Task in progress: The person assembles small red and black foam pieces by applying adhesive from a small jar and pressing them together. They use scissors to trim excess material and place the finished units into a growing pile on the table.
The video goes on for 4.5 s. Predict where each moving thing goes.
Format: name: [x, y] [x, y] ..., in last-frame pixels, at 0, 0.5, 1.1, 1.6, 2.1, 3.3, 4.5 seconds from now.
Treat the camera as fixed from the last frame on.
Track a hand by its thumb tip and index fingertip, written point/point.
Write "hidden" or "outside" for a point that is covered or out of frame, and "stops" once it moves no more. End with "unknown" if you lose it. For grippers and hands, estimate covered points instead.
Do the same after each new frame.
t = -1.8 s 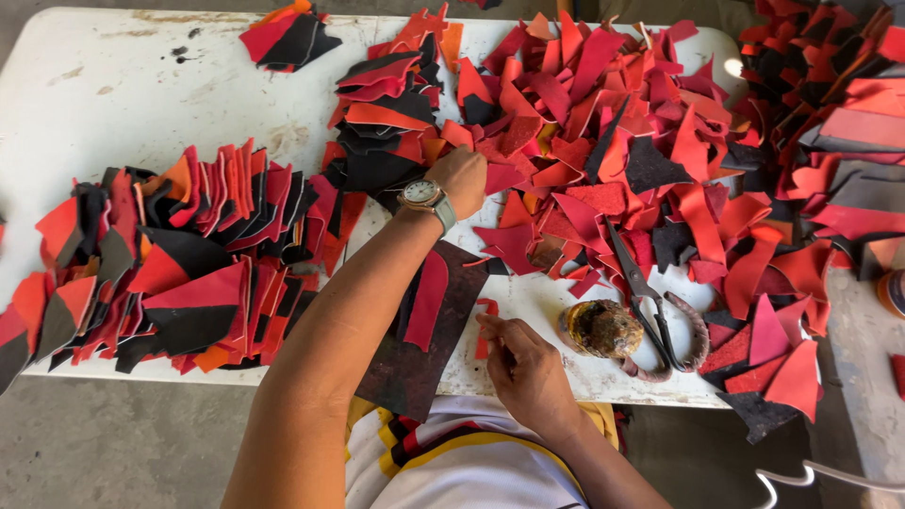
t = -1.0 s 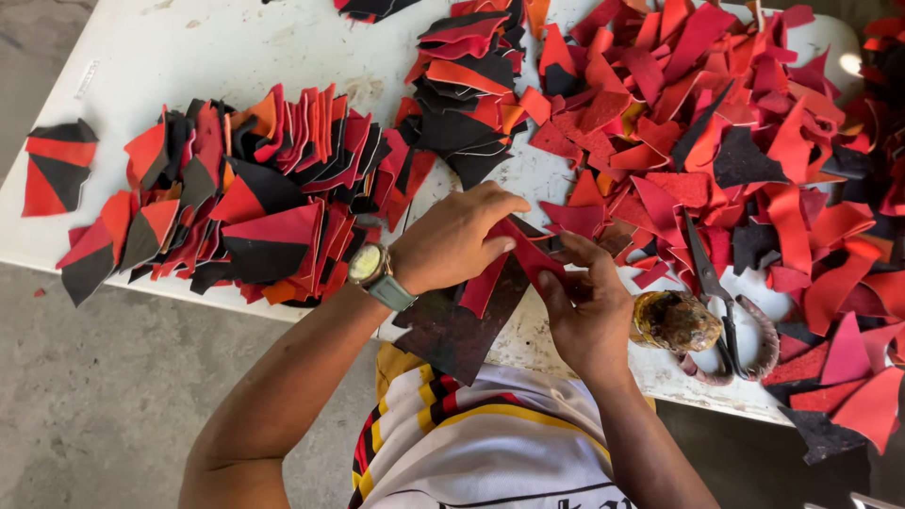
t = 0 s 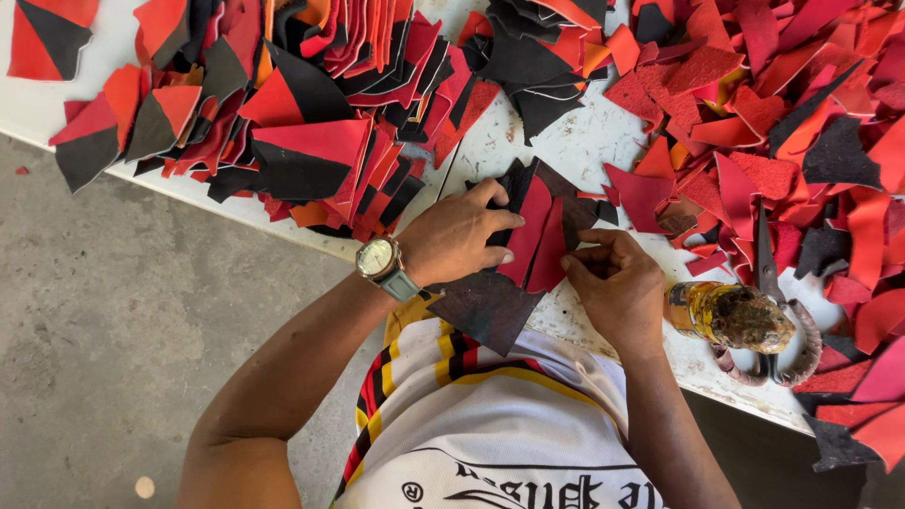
red triangular foam piece: [549, 252] [596, 303] [628, 268] [628, 268] [628, 268] [581, 267] [547, 252]
black and red joined foam piece: [522, 226] [551, 206] [551, 206] [551, 206] [551, 206] [551, 206] [518, 230]
small glass glue jar: [694, 308] [694, 308] [724, 318] [729, 311] stops
left hand: [505, 259]/[515, 223] [582, 274]/[593, 255] [695, 343]/[734, 274] [567, 214]/[581, 184] [587, 242]/[584, 243] [569, 236]/[586, 224] [498, 255]/[516, 216]
right hand: [567, 260]/[584, 240] [620, 291]/[648, 264] [721, 298]/[759, 271] [718, 354]/[760, 307] [690, 337]/[706, 298] [577, 264]/[632, 195] [566, 258]/[597, 216]

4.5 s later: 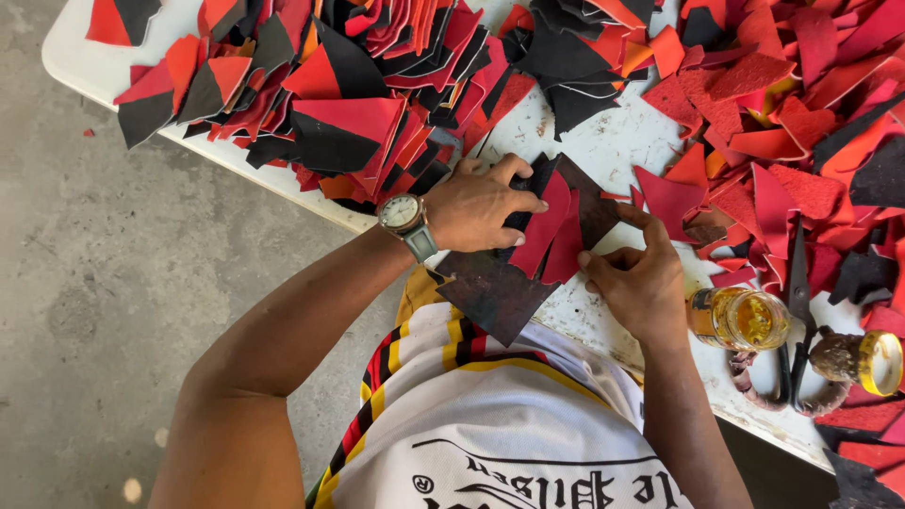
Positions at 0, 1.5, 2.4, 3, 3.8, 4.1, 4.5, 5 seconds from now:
red triangular foam piece: [564, 245] [573, 253] [613, 284] [702, 303] [717, 313] [712, 308] [679, 279] [710, 283]
black and red joined foam piece: [537, 221] [535, 222] [552, 203] stops
left hand: [516, 247]/[538, 211] [517, 247]/[535, 193] [552, 240]/[562, 154] [661, 270]/[690, 239] [663, 281]/[710, 244] [663, 280]/[707, 242] [630, 269]/[658, 233] [638, 292]/[667, 254]
right hand: [584, 256]/[621, 217] [588, 264]/[625, 227] [634, 283]/[687, 220] [795, 384]/[776, 288] [744, 358]/[798, 274] [699, 377]/[747, 300] [750, 375]/[782, 321] [709, 362]/[730, 328]

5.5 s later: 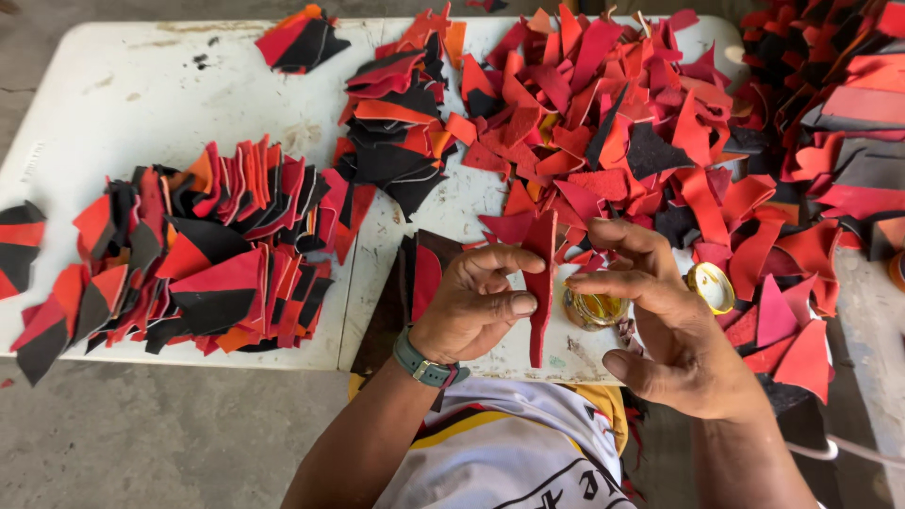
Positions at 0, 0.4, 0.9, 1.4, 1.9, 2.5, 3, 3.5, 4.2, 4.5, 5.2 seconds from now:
red triangular foam piece: [540, 280] [534, 266] [529, 253] [532, 247] [537, 258] [531, 276] [529, 305] [521, 264] [516, 255] [511, 248] [507, 290]
left hand: [524, 305]/[533, 265] [521, 294]/[531, 248] [523, 297]/[528, 226] [526, 302]/[529, 206] [517, 314]/[533, 225] [517, 305]/[533, 251] [510, 331]/[532, 269] [511, 315]/[518, 235] [512, 318]/[514, 215] [517, 305]/[509, 206] [509, 313]/[521, 249]
right hand: [617, 368]/[588, 296] [585, 369]/[560, 319] [572, 394]/[553, 299] [568, 379]/[554, 326] [555, 389]/[541, 342] [550, 367]/[528, 326] [598, 302]/[593, 244] [550, 383]/[526, 340] [546, 373]/[553, 317] [530, 385]/[537, 333] [699, 301]/[723, 252]

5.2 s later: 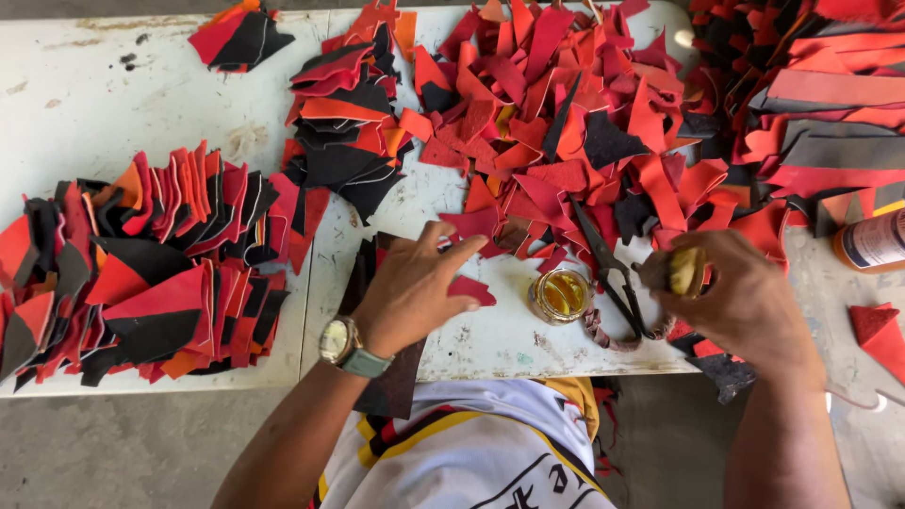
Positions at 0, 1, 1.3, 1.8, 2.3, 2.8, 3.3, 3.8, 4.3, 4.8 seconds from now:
red triangular foam piece: [470, 291] [449, 298] stops
black and red joined foam piece: [373, 260] [373, 260] [373, 260] [373, 260] [373, 260] [373, 260] [373, 260] [373, 260] [373, 260] [378, 296]
small glass glue jar: [560, 296] [513, 352] [517, 317] [560, 297] [653, 261] [830, 200] [697, 145] [692, 146] [669, 153] [656, 156]
glue-crusted yellow jar lid: [676, 271] [547, 351] [559, 304] [594, 270] [722, 240] outside [712, 123] [710, 131] [692, 130] [682, 133]
left hand: [474, 315]/[481, 248] [514, 399]/[542, 333] [542, 358]/[526, 293] [569, 337]/[567, 293] [663, 312]/[627, 243] [693, 219]/[707, 157] [638, 240]/[649, 201] [646, 175]/[643, 106] [371, 313]/[314, 249] [372, 305]/[361, 257]
right hand: [658, 291]/[679, 241] [576, 382]/[531, 300] [553, 348]/[552, 272] [611, 302]/[569, 259] [706, 299]/[656, 236] [835, 240]/outside [665, 155]/[722, 125] [658, 160]/[704, 120] [642, 179]/[690, 133] unknown

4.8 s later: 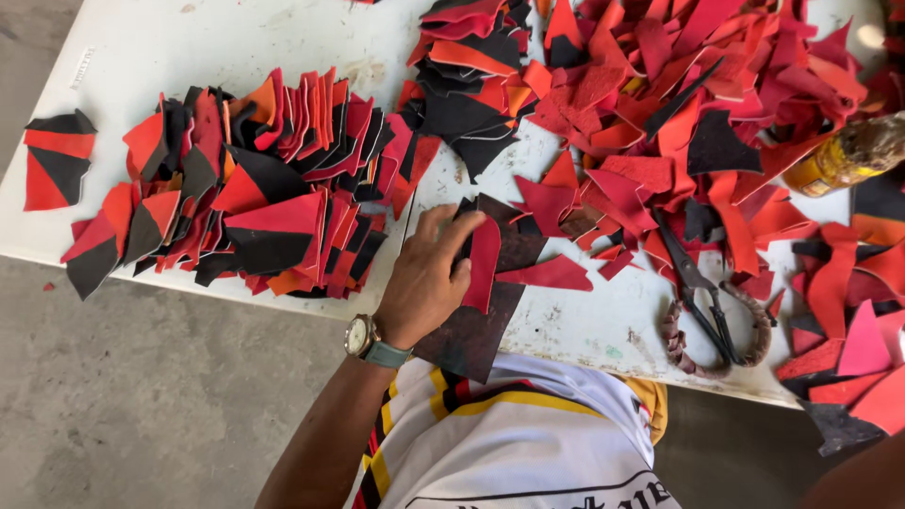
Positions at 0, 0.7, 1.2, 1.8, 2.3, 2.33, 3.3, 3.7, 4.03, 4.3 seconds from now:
red triangular foam piece: [549, 274] [534, 277] [565, 254] [543, 274] [574, 331] [576, 324] [574, 255] [563, 260] stops
black and red joined foam piece: [477, 257] [446, 240] [458, 241] [442, 192] [405, 133] [419, 140] [513, 223] stops
left hand: [470, 265]/[473, 215] [448, 268]/[438, 223] [464, 271]/[465, 239] [512, 268]/[452, 188] [457, 174]/[417, 134] [463, 187]/[429, 146] [523, 274]/[533, 230] [510, 278]/[530, 235] stops

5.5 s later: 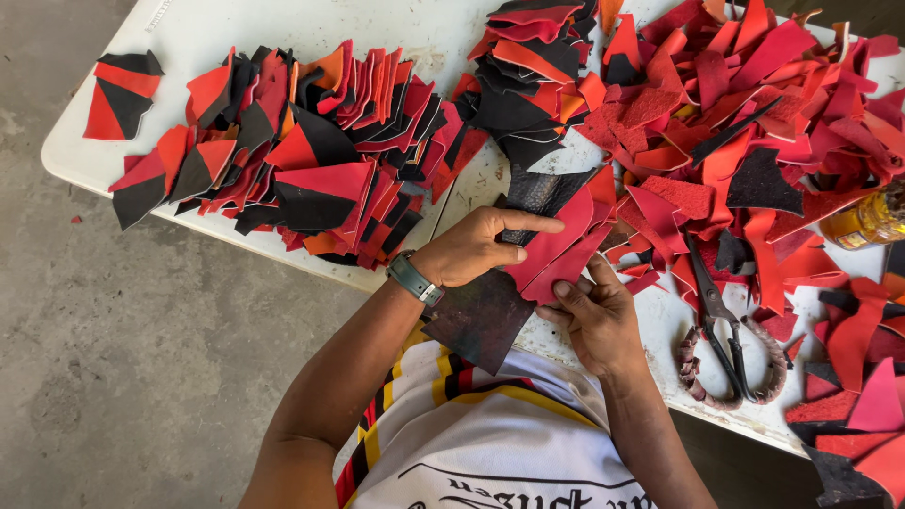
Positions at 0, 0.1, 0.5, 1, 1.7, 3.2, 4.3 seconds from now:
red triangular foam piece: [568, 264] [567, 264] [569, 265] [566, 264] [583, 253] [627, 238] [668, 239]
black and red joined foam piece: [550, 219] [549, 219] [542, 217] [544, 220] [542, 205] [581, 187] [619, 200]
left hand: [522, 260]/[561, 231] [522, 259]/[560, 230] [517, 260]/[556, 228] [518, 262]/[557, 230] [533, 270]/[559, 214] [579, 266]/[602, 202] [621, 267]/[620, 235]
right hand: [563, 286]/[567, 250] [563, 287]/[567, 251] [565, 285]/[568, 250] [562, 285]/[567, 247] [567, 279]/[586, 223] [588, 283]/[621, 216] [626, 290]/[648, 226]

